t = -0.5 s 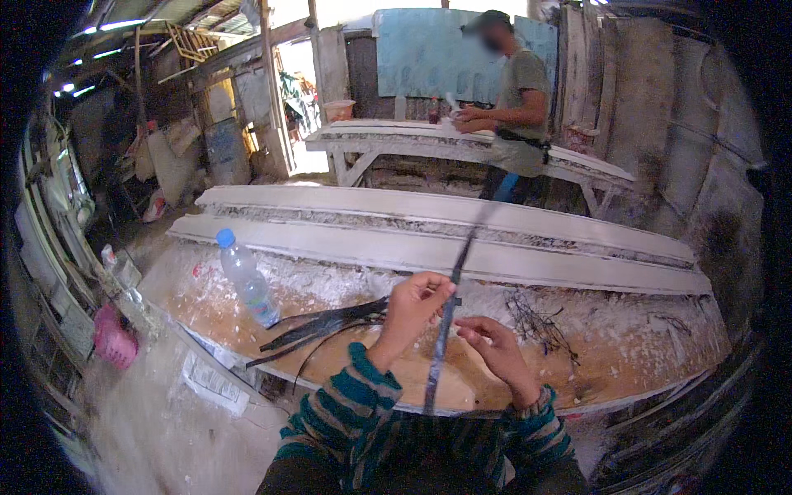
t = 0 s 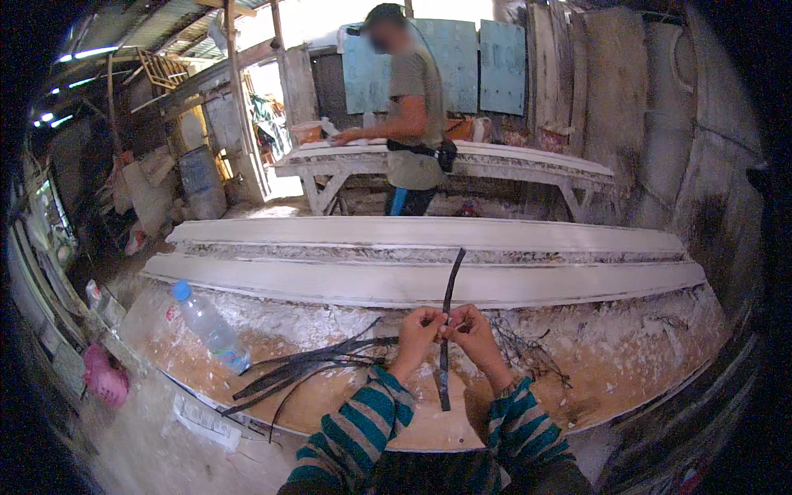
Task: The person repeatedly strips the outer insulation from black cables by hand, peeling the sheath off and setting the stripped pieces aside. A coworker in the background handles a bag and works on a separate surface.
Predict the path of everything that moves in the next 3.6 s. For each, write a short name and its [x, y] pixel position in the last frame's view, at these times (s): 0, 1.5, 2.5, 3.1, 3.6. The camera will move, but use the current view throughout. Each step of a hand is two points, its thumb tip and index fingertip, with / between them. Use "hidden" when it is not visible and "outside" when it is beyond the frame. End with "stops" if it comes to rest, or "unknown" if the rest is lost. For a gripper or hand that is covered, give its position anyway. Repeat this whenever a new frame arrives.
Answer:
left hand: [444, 312]/[443, 313] [445, 327]/[444, 329] stops
right hand: [444, 324]/[450, 319] [454, 333]/[456, 334] [451, 335]/[452, 338] [451, 339]/[450, 340] [458, 328]/[459, 329]

